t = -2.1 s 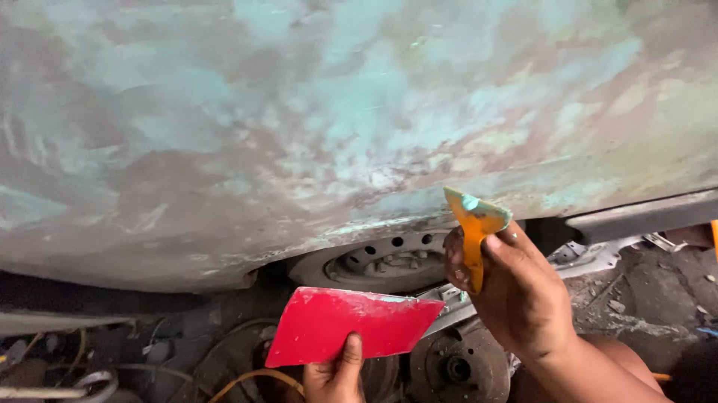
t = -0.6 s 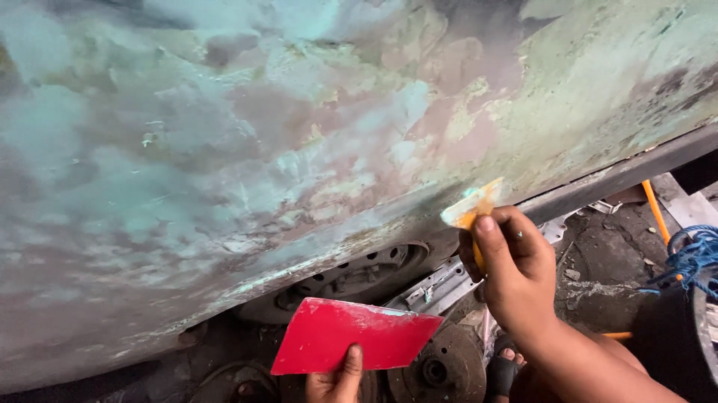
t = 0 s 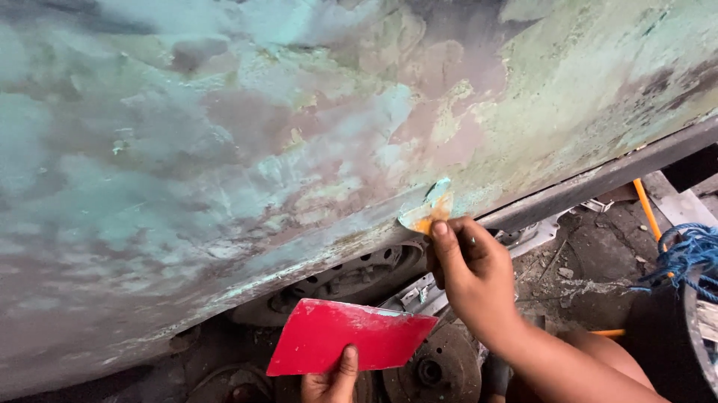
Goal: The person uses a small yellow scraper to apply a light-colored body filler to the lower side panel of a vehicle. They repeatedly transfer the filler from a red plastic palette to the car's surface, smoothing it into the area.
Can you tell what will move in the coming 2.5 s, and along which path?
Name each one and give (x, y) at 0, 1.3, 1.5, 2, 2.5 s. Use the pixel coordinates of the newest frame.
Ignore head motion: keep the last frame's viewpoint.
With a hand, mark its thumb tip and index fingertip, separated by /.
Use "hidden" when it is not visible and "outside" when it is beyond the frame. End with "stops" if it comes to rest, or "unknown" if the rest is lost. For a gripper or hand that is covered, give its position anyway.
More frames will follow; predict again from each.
small yellow scraper: (432, 222) (475, 210) (475, 213) (470, 218) (470, 211)
red plastic palette: (348, 338) (339, 346) (338, 347) (338, 348) (333, 355)
left hand: (352, 351)/(333, 329) (342, 358)/(320, 335) (341, 358)/(321, 337) (340, 360)/(320, 337) (336, 368)/(315, 344)
right hand: (439, 229)/(437, 254) (480, 241)/(482, 209) (485, 246)/(481, 213) (476, 246)/(477, 217) (476, 240)/(476, 206)

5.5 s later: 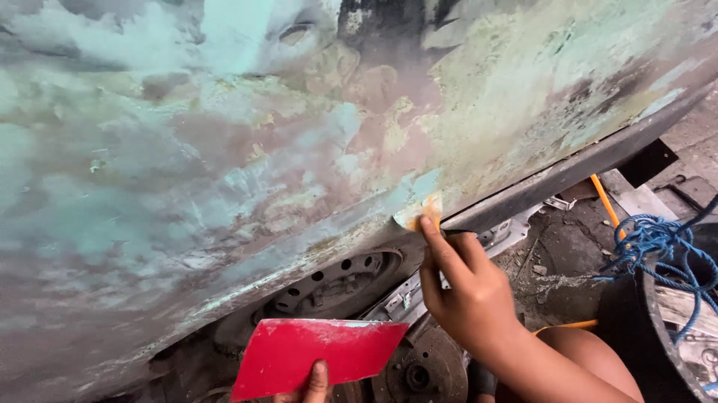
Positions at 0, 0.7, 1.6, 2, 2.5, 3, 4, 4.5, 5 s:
small yellow scraper: (425, 222) (418, 223) (420, 221) (421, 217) (422, 228) (427, 223) (433, 225) (442, 197) (469, 199)
left hand: (319, 364)/(294, 353) (318, 364)/(292, 353) (325, 363)/(301, 348) (324, 359)/(302, 346) (324, 364)/(302, 349) (323, 365)/(303, 350) (328, 359)/(309, 341) stops
right hand: (434, 256)/(426, 221) (421, 252)/(417, 222) (430, 254)/(419, 220) (425, 248)/(424, 217) (431, 260)/(425, 228) (435, 251)/(426, 222) (438, 266)/(434, 224) (439, 229)/(444, 200) (474, 233)/(474, 197)

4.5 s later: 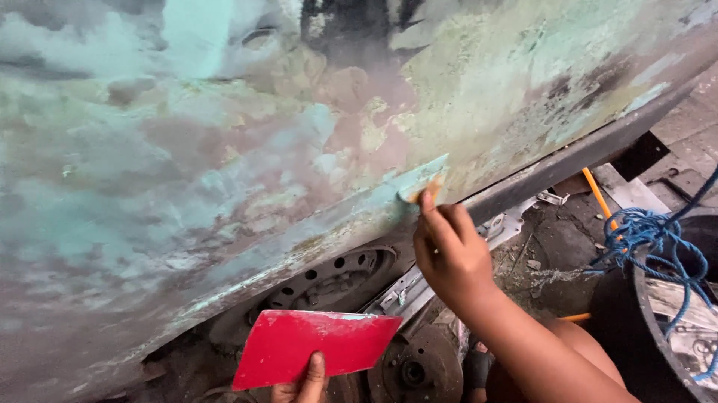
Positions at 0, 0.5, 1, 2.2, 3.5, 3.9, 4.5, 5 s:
small yellow scraper: (426, 195) (448, 197) (431, 199) (438, 210) (459, 174) (463, 207) (472, 161) (473, 195)
right hand: (426, 227)/(427, 198) (454, 230)/(451, 195) (435, 231)/(430, 195) (446, 244)/(438, 206) (453, 204)/(460, 173) (477, 224)/(474, 199) (467, 182)/(473, 163) (471, 221)/(478, 196)

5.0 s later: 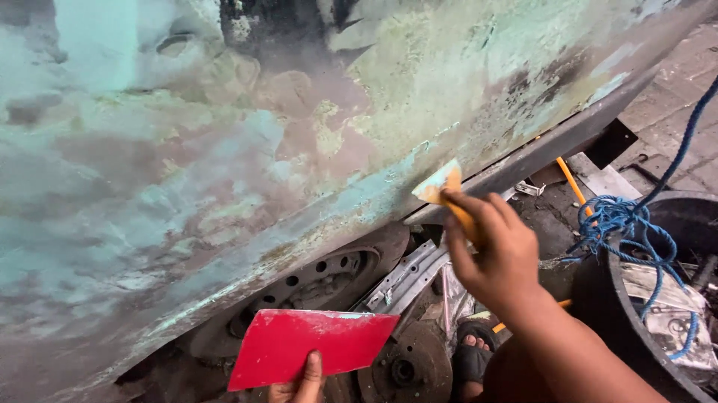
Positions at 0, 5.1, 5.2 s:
small yellow scraper: (447, 194) (220, 276) (180, 312)
right hand: (446, 219)/(452, 194) (238, 266)/(235, 266) (192, 306)/(198, 302)

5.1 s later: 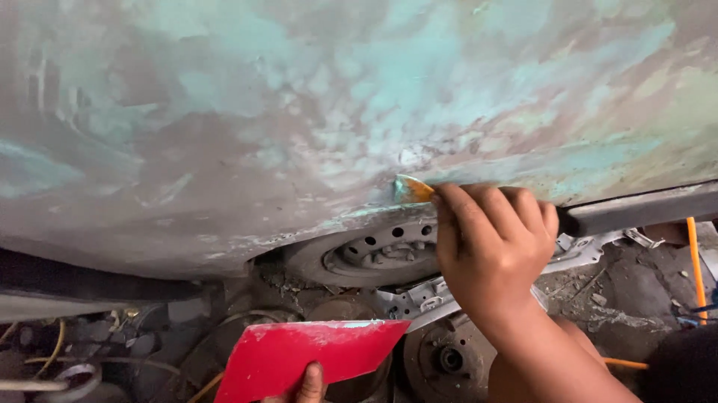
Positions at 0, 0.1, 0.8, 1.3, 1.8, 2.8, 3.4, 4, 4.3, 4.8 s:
small yellow scraper: (425, 193) (385, 210) (440, 262) (472, 285) (459, 290) (450, 298) (439, 297) (439, 290) (438, 289) (463, 267)
red plastic palette: hidden hidden (324, 330) (356, 314) (361, 319) (360, 320) (359, 325) (357, 333) (350, 352) (351, 321)
right hand: (450, 189)/(441, 189) (401, 209)/(399, 208) (455, 276)/(453, 265) (495, 295)/(471, 275) (481, 293)/(460, 280) (472, 303)/(452, 288) (480, 303)/(446, 285) (464, 300)/(443, 275) (480, 292)/(444, 274) (474, 279)/(460, 254)

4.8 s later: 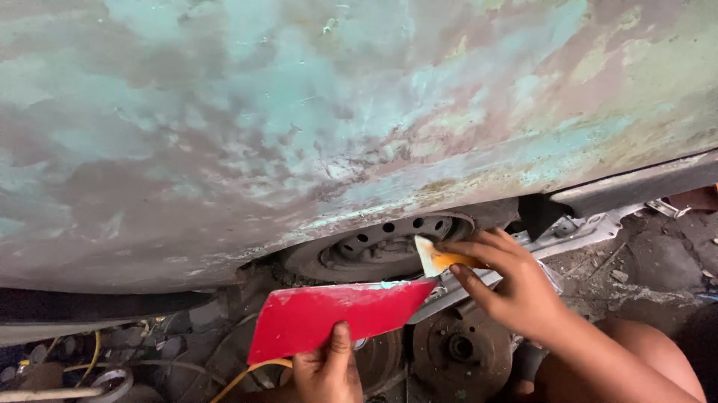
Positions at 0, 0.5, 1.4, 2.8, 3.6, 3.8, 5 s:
small yellow scraper: (442, 260) (436, 285) (426, 299) (426, 275) (434, 288) (429, 291) (428, 280)
red plastic palette: (339, 318) (333, 324) (355, 319) (328, 333) (330, 345) (329, 344) (328, 331)
left hand: (339, 325)/(322, 306) (343, 331)/(320, 313) (362, 328)/(346, 312) (336, 340)/(317, 325) (350, 340)/(341, 338) (351, 336)/(344, 334) (341, 339)/(315, 322)
right hand: (454, 272)/(438, 247) (453, 286)/(430, 272) (443, 302)/(420, 284) (452, 279)/(437, 273) (450, 298)/(430, 278) (446, 301)/(427, 280) (447, 288)/(437, 282)

